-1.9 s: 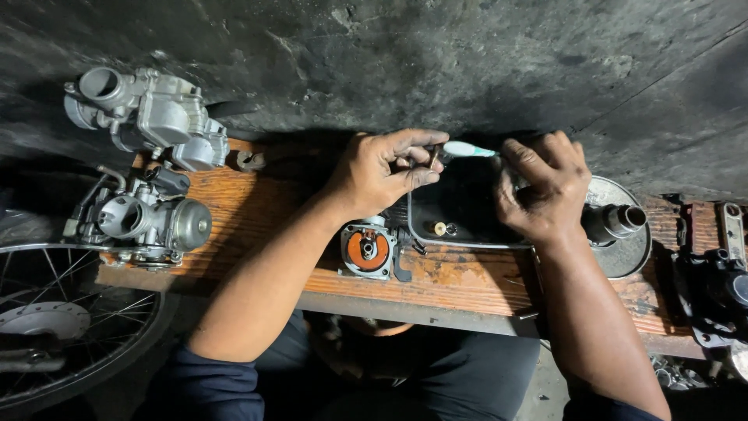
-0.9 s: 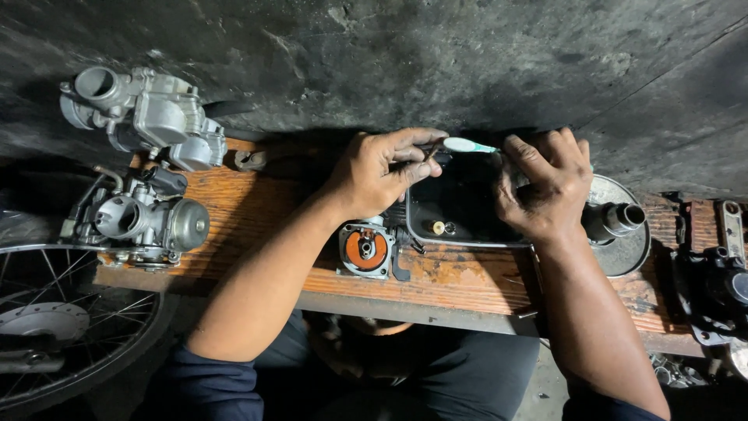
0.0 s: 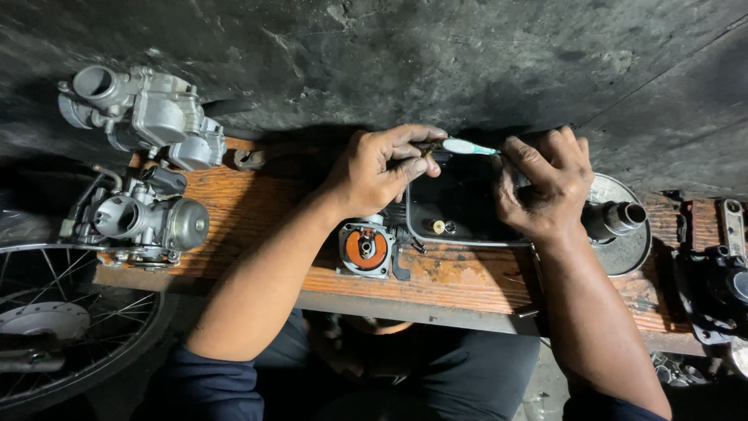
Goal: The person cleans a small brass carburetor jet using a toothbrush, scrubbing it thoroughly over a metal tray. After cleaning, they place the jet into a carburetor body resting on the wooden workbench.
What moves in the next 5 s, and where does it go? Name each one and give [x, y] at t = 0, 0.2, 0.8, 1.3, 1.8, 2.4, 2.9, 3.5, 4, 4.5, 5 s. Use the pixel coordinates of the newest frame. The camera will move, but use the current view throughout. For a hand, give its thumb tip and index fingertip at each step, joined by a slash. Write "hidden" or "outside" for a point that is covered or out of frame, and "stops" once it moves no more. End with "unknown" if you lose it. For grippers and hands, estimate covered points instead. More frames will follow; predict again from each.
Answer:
green and white toothbrush: [489, 151] [474, 164] [488, 150] [481, 153] [478, 162] [493, 146] [473, 162] [485, 156] [489, 150] [479, 159] [475, 162]
left hand: [424, 162]/[442, 137] [427, 163]/[447, 138] [422, 160]/[444, 136] [421, 158]/[442, 137] [425, 157]/[443, 136] [424, 159]/[438, 136] [434, 168]/[444, 141] [434, 167]/[440, 133] [436, 171]/[440, 141] stops
right hand: [504, 159]/[501, 149] [491, 170]/[489, 161] [506, 160]/[503, 147] [501, 165]/[493, 152] [497, 168]/[491, 158] [511, 158]/[507, 147] [489, 166]/[486, 158] [502, 165]/[497, 153] [504, 161]/[503, 148] [496, 164]/[491, 155] [490, 167]/[486, 158]

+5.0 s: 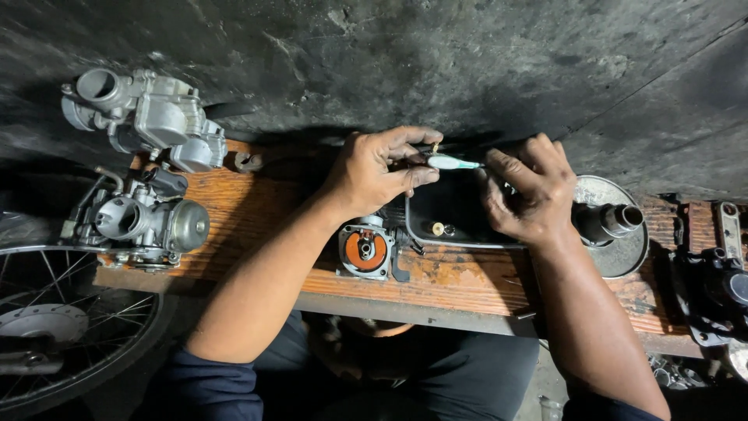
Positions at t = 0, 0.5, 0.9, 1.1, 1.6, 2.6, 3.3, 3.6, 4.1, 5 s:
green and white toothbrush: [473, 165] [477, 163] [476, 165] [484, 156] [473, 167] [477, 161] [474, 166] [484, 158] [461, 177] [462, 178]
right hand: [489, 170]/[485, 161] [492, 167]/[487, 159] [489, 171]/[487, 165] [498, 166]/[495, 156] [487, 173]/[484, 167] [489, 167]/[486, 159] [487, 172]/[484, 165] [498, 166]/[496, 158] [476, 192]/[484, 185] [467, 193]/[470, 171]

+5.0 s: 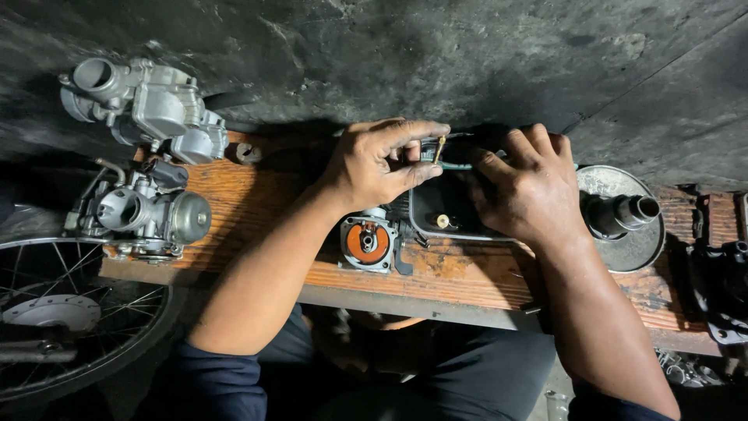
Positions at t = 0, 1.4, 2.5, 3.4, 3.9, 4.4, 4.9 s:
green and white toothbrush: [466, 167] [503, 164] stops
small brass carburetor jet: [439, 149] [438, 153] hidden [405, 162] [405, 164] [387, 200] [371, 235]
black rag: hidden hidden [384, 176] [381, 167] [376, 169] [350, 179] [338, 169]
left hand: [439, 169]/[444, 133] [413, 168]/[438, 136] [402, 161]/[401, 141] [399, 170]/[394, 162] [392, 170]/[389, 164] [346, 161]/[350, 144] [347, 187]/[376, 156]
right hand: [473, 184]/[476, 161] [445, 155]/[454, 152] [409, 163]/[409, 155] [423, 163]/[426, 166] [417, 169]/[427, 166] [416, 198]/[430, 195] [414, 241]/[396, 224]

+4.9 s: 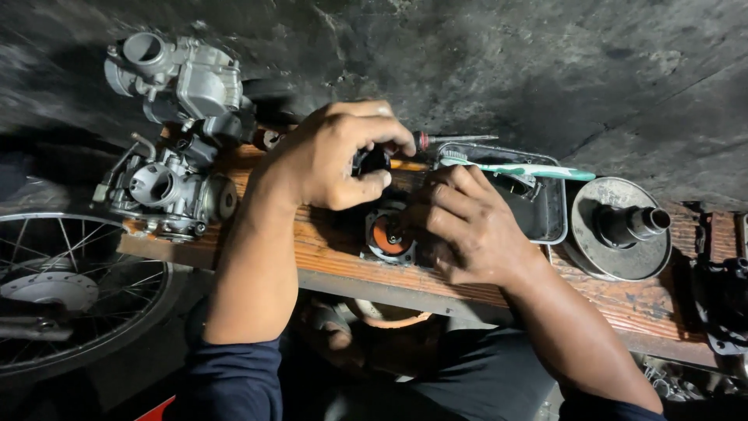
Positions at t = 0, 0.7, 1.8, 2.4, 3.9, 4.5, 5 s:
left hand: [382, 178]/[412, 150] [391, 275]/[387, 203] [404, 278]/[398, 185] [382, 271]/[385, 190] [380, 275]/[399, 204] [377, 268]/[400, 201] [384, 275]/[391, 207]
right hand: [439, 237]/[424, 218] [411, 244]/[412, 232] [400, 229]/[403, 218] [395, 229]/[402, 217] [394, 231]/[402, 221] [399, 235]/[402, 223] [397, 229]/[402, 221]

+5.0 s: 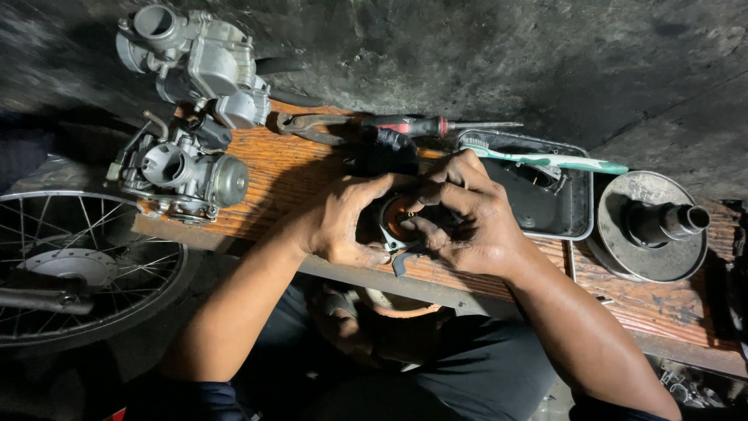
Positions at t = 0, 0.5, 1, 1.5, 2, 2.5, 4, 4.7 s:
left hand: [398, 266]/[407, 195] [393, 265]/[418, 192] [395, 265]/[409, 198] [393, 259]/[418, 188] stops

